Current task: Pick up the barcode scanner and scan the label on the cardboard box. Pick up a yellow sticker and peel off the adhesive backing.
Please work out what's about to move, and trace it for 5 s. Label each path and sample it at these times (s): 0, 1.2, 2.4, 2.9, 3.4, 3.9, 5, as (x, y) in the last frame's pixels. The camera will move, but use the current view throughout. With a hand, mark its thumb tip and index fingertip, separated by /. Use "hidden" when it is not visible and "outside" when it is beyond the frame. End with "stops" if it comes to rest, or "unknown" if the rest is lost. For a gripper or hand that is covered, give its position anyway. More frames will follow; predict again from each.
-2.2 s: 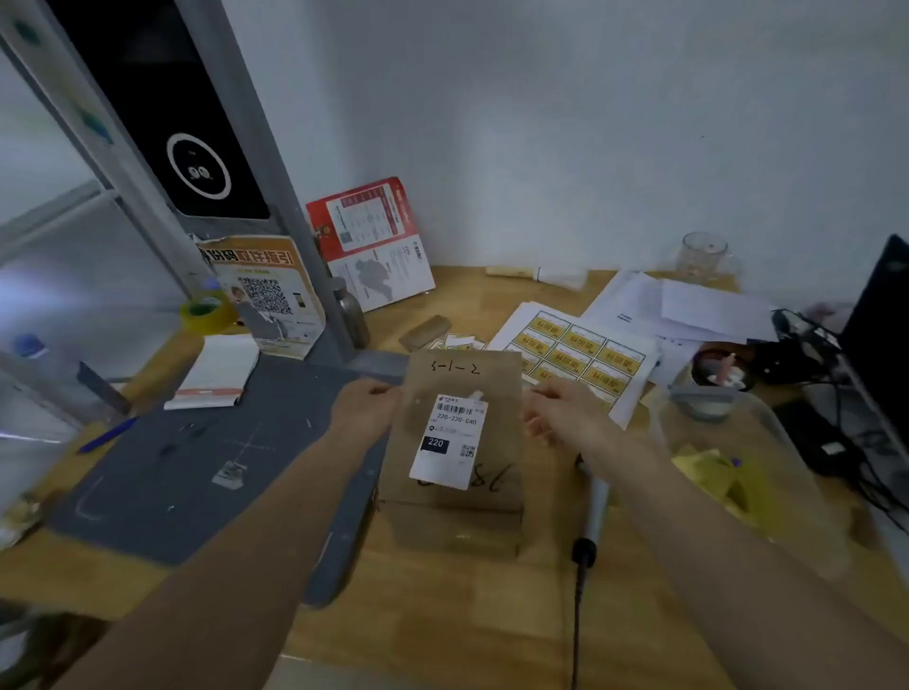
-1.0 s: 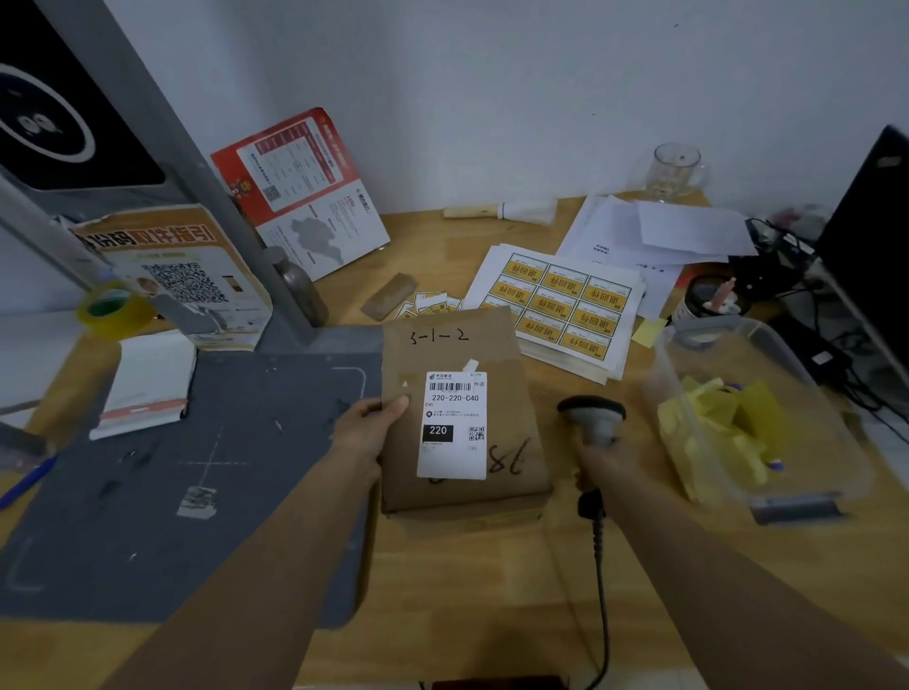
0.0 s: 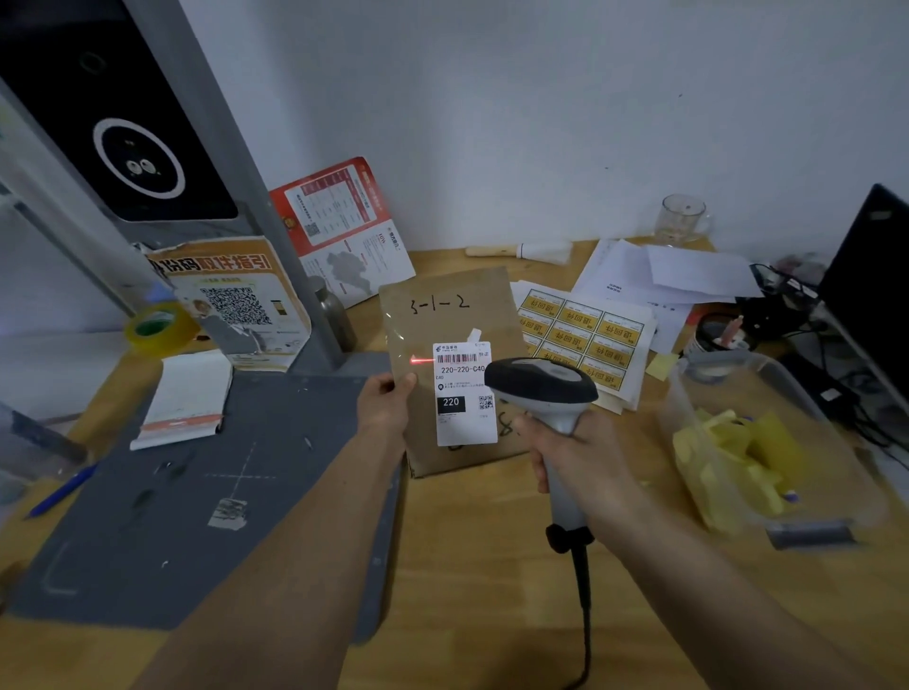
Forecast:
cardboard box with shipping label: (457, 371) (503, 480) stops
handheld barcode scanner: (554, 431) (611, 460) hidden hidden hidden (590, 483) (590, 483)
yellow printed sticker: hidden hidden (451, 352) (455, 359) (456, 321) (521, 351) (502, 333)
left hand: (411, 375)/(405, 379) (431, 428)/(423, 430) (378, 352)/(366, 359) (384, 363)/(374, 374) (434, 323)/(434, 330) (492, 367)/(487, 359) (483, 314)/(493, 306)
right hand: (520, 418)/(532, 455) (597, 453)/(616, 451) (461, 352)/(451, 339) (468, 353)/(466, 339) (455, 321)/(461, 322) (542, 332)/(537, 343) (493, 293)/(513, 295)

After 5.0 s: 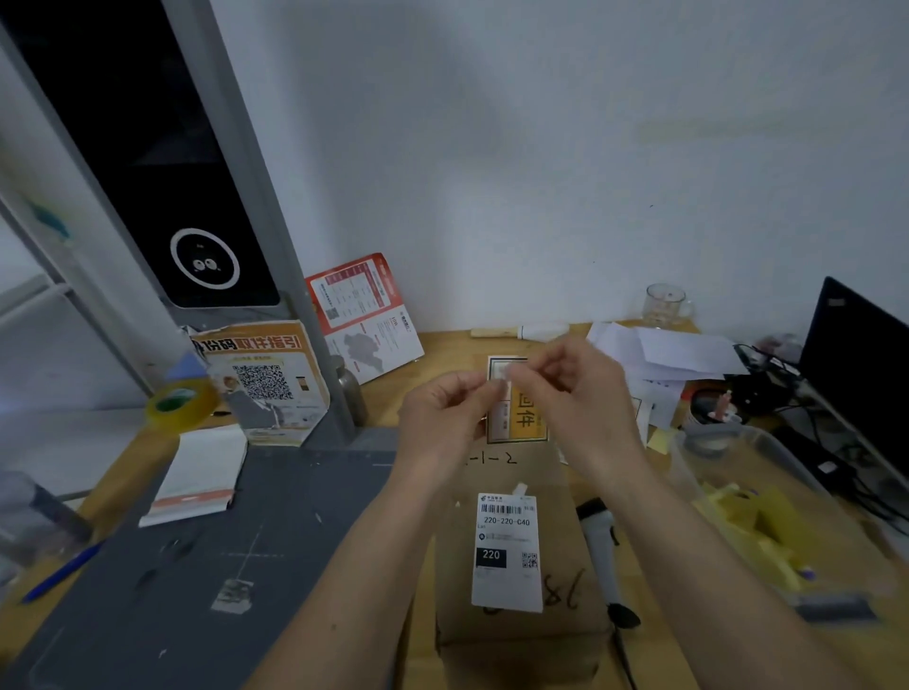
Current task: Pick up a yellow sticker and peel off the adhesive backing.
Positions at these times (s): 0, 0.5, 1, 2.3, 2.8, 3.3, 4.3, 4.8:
yellow printed sticker: (517, 401) (530, 377) (540, 386) (531, 358) (529, 357) (539, 363) stops
left hand: (500, 386)/(507, 379) (538, 404)/(545, 368) (558, 435)/(558, 365) (536, 366)/(552, 356) (532, 365)/(543, 346) (528, 365)/(544, 354) (519, 368)/(531, 351) (519, 362)/(531, 347)
right hand: (509, 367)/(527, 369) (519, 367)/(528, 382) (541, 368)/(537, 379) (530, 344)/(534, 367) (527, 350)/(531, 369) (523, 353)/(526, 372) (518, 359)/(518, 371) (519, 350)/(517, 368)

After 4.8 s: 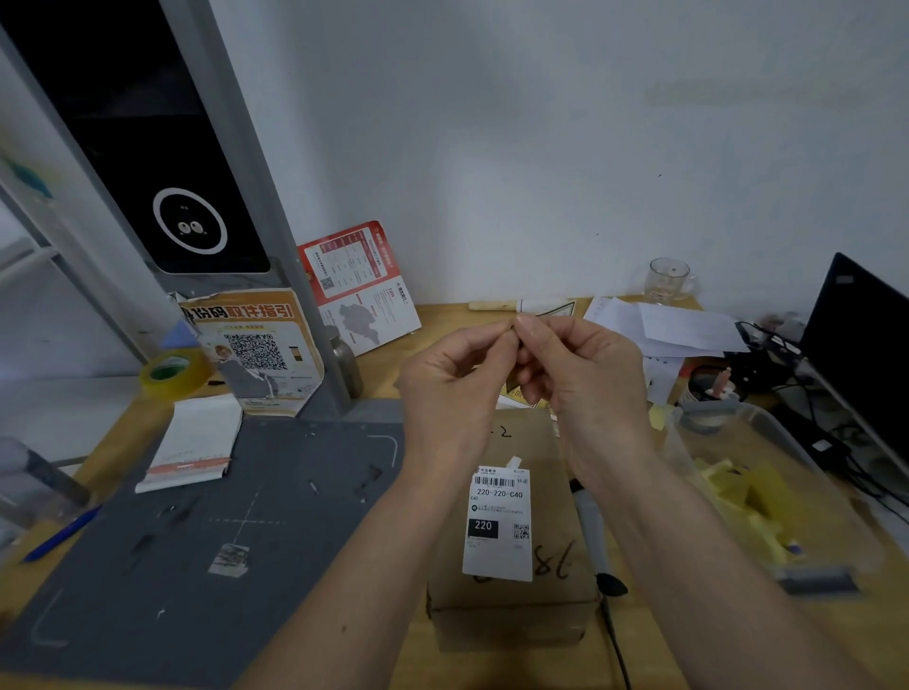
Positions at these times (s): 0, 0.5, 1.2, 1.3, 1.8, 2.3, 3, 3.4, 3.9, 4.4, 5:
yellow printed sticker: (533, 334) (533, 336) (539, 342) (538, 343) (538, 341) (528, 336) (528, 334) (537, 332) (542, 322) (531, 323) (509, 322)
left hand: (515, 333)/(528, 317) (514, 336)/(527, 322) (524, 341)/(541, 331) (524, 342)/(540, 330) (522, 343)/(538, 331) (499, 333)/(522, 349) (496, 337)/(517, 357) (499, 344)/(521, 357) (506, 356)/(518, 359) (510, 352)/(518, 362) (495, 356)/(499, 346)
right hand: (515, 321)/(513, 339) (517, 326)/(513, 342) (523, 330)/(518, 347) (525, 330)/(520, 347) (524, 336)/(525, 345) (510, 340)/(510, 350) (509, 340)/(504, 354) (516, 346)/(513, 359) (517, 356)/(512, 359) (518, 357)/(512, 362) (502, 352)/(501, 354)

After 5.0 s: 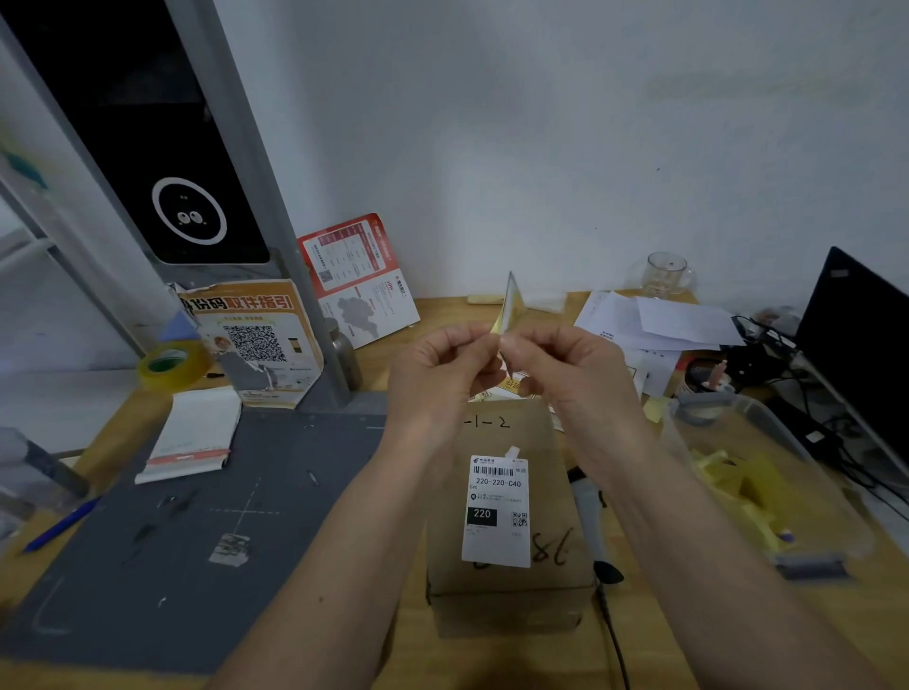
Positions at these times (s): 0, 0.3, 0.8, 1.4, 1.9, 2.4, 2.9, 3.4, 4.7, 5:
yellow printed sticker: (510, 310) (500, 317) (509, 332) (515, 328) (515, 330) (519, 336) (523, 345) (514, 355) (540, 352) (563, 352)
pale yellow sticker backing paper: hidden (497, 319) (495, 323) (498, 327) (492, 318) (494, 335) (500, 331) (478, 340) (470, 340) (477, 341)
left hand: (495, 344)/(499, 333) (498, 343)/(504, 330) (510, 348)/(502, 334) (489, 332)/(493, 325) (501, 332)/(500, 326) (486, 347)/(494, 345) (500, 347)/(506, 341) (465, 342)/(476, 351) (481, 354)/(491, 343) (486, 353)/(493, 343)
right hand: (502, 339)/(502, 341) (502, 347)/(507, 340) (517, 350)/(522, 346) (521, 331)/(494, 346) (512, 346)/(504, 346) (519, 345)/(508, 347) (521, 349)/(507, 351) (530, 352)/(506, 355) (560, 356)/(540, 360) (588, 356)/(576, 361)

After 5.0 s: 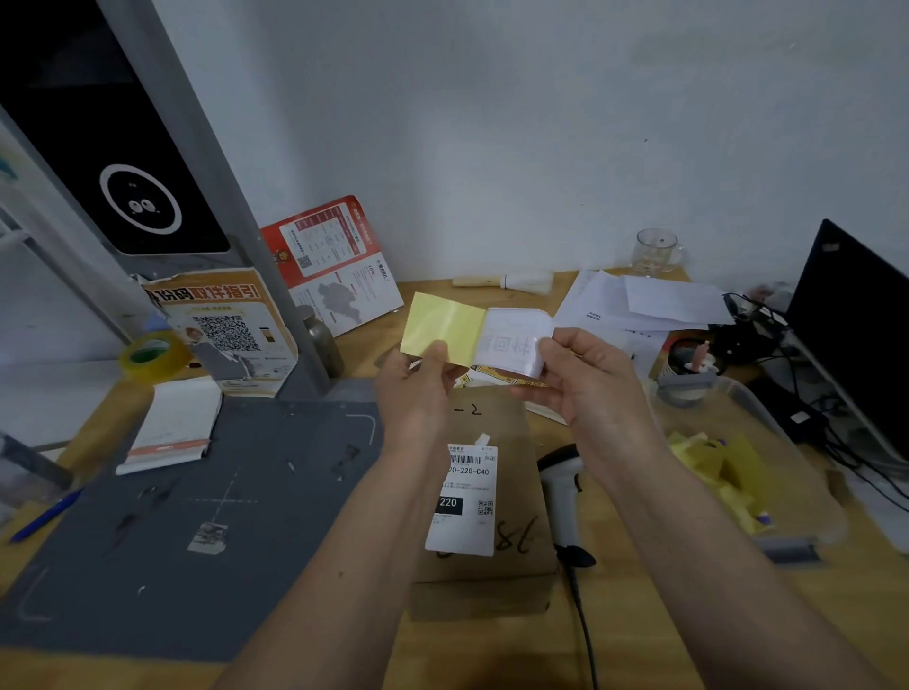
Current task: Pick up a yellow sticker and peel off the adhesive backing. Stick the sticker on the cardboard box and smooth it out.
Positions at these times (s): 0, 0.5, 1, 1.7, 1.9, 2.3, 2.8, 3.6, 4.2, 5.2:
yellow printed sticker: (513, 341) (615, 320) (761, 367) (642, 335) (538, 364) (444, 416) (367, 365) (443, 402) (450, 414) (451, 416)
pale yellow sticker backing paper: (442, 329) (517, 364) (700, 443) (750, 503) stops
left hand: (438, 343)/(444, 332) (526, 373)/(524, 386) (728, 442)/(713, 429) (664, 349)/(651, 368) (501, 345)/(539, 382) (435, 393)/(431, 406) (353, 363)/(346, 361) (426, 389)/(425, 399) (434, 409)/(428, 413) (430, 413)/(390, 402)
right hand: (540, 345)/(525, 351) (637, 332)/(628, 335) (783, 377)/(784, 400) (652, 355)/(685, 355) (568, 379)/(615, 359) (472, 435)/(503, 391) (457, 386)/(457, 403) (455, 390)/(461, 411) (458, 399)/(469, 413) (456, 412)/(469, 415)

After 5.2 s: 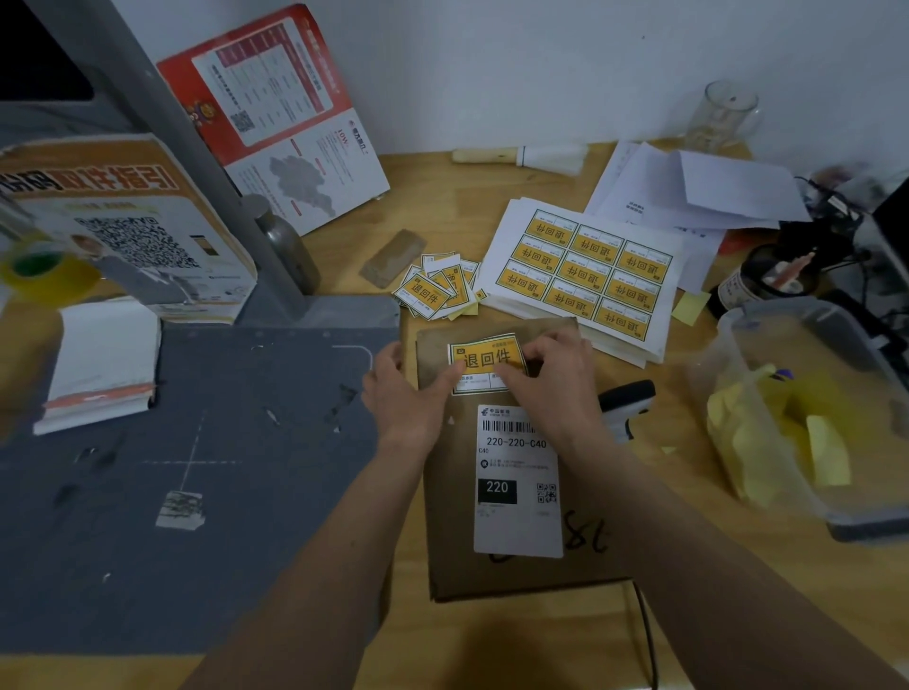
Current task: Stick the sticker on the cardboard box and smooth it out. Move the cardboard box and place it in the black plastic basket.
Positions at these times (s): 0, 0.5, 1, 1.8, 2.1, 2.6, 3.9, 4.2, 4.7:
cardboard box with shipping label: (518, 462) (518, 462) (518, 462) (518, 462) (518, 462) (512, 458) (799, 518) outside outside
left hand: (459, 362)/(398, 341) (454, 363)/(402, 354) (454, 370)/(405, 362) (486, 385)/(470, 331) (457, 380)/(421, 338) (435, 463)/(475, 486) (697, 408)/(731, 466) outside outside
right hand: (495, 360)/(511, 362) (479, 452)/(487, 416) (442, 443)/(467, 374) (486, 424)/(526, 379) (565, 408)/(578, 349) (621, 436)/(588, 422) outside/(884, 545) outside unknown

